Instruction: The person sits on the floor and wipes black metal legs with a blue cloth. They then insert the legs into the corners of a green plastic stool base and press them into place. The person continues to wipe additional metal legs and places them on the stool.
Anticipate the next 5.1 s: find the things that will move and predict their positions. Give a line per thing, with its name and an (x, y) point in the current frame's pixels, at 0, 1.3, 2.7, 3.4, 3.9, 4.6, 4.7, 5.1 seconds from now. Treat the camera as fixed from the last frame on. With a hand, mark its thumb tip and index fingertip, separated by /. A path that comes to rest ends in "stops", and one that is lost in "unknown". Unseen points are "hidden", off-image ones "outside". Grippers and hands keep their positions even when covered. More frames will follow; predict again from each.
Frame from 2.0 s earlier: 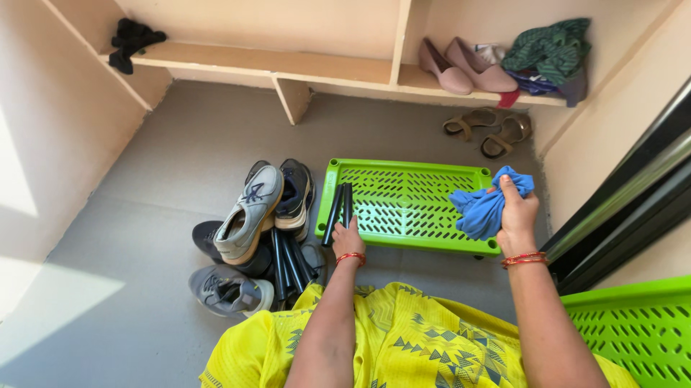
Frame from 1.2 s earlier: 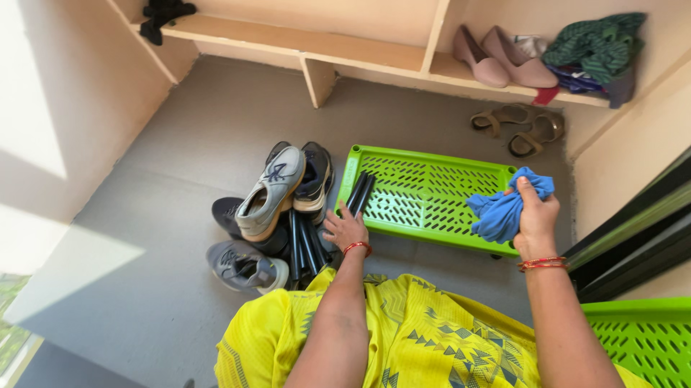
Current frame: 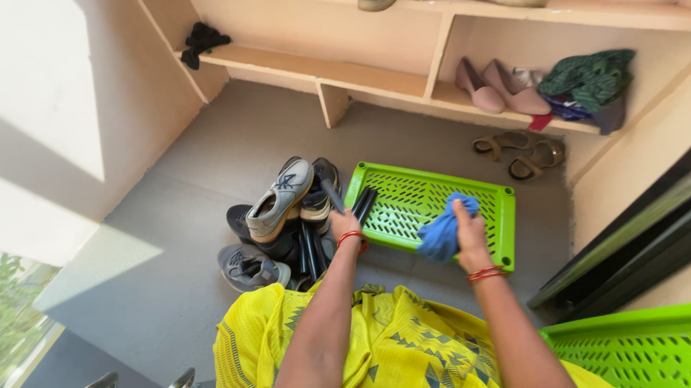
blue cloth: (445, 228) (475, 220) (409, 237) (445, 225) (443, 206) (481, 217) stops
black metal leg: (338, 207) (444, 242) (372, 206) (401, 189) (427, 186) (447, 210) (453, 221) (454, 228)
left hand: (347, 208)/(342, 216) (449, 219)/(452, 251) (347, 198)/(366, 198) (416, 189)/(410, 187) (419, 195)/(426, 202) (447, 224)/(429, 217) (459, 240)/(439, 241) (456, 216)/(450, 239)
right hand: (458, 200)/(455, 202) (474, 194)/(474, 195) (406, 241)/(412, 214) (444, 208)/(452, 200) (448, 197)/(454, 181) (484, 187)/(484, 192) stops

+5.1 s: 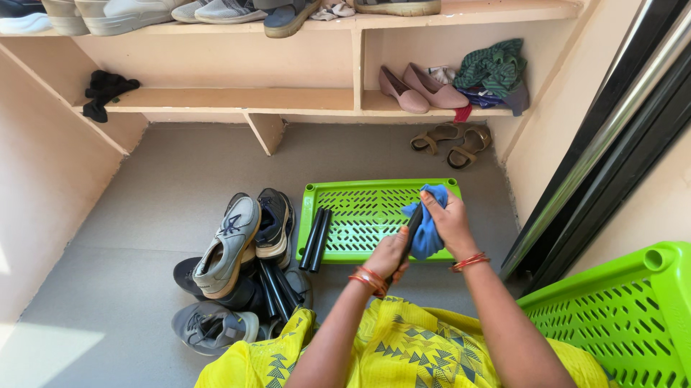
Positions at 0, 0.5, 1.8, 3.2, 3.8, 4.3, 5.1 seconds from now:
blue cloth: (428, 221) (385, 211) (373, 251) (397, 241) (386, 227) (451, 220) (446, 215)
black metal leg: (409, 236) (383, 231) (331, 234) (351, 201) (377, 199) (413, 224) (339, 232)
left hand: (409, 225)/(409, 247) (361, 214)/(391, 224) (309, 229)/(329, 225) (366, 204)/(365, 197) (375, 209)/(382, 213) (414, 240)/(406, 244) (345, 251)/(346, 244)
right hand: (424, 193)/(425, 198) (379, 236)/(378, 223) (375, 258)/(366, 234) (398, 215)/(399, 213) (384, 229)/(388, 216) (446, 191)/(450, 188) (445, 189)/(457, 188)

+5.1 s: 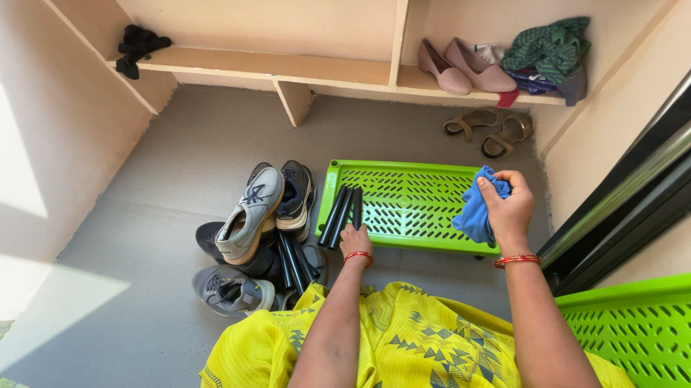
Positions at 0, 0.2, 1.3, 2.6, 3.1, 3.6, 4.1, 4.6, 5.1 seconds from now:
blue cloth: (478, 207) (477, 206) (470, 204) (470, 205) (470, 204) (473, 202) (472, 205) (472, 204) (462, 207)
left hand: (363, 234)/(364, 227) (360, 235)/(360, 229) (365, 220)/(366, 221) (362, 218)/(363, 222) (424, 230)/(425, 230) (410, 245)/(409, 241) (354, 233)/(353, 236) (398, 220)/(395, 219) (370, 229)/(371, 224)
right hand: (481, 178)/(494, 179) (480, 178)/(493, 178) (469, 178)/(482, 177) (469, 180)/(482, 179) (468, 178)/(481, 177) (474, 175)/(488, 174) (472, 178)/(486, 178) (472, 177)/(486, 177) (462, 181)/(475, 179)

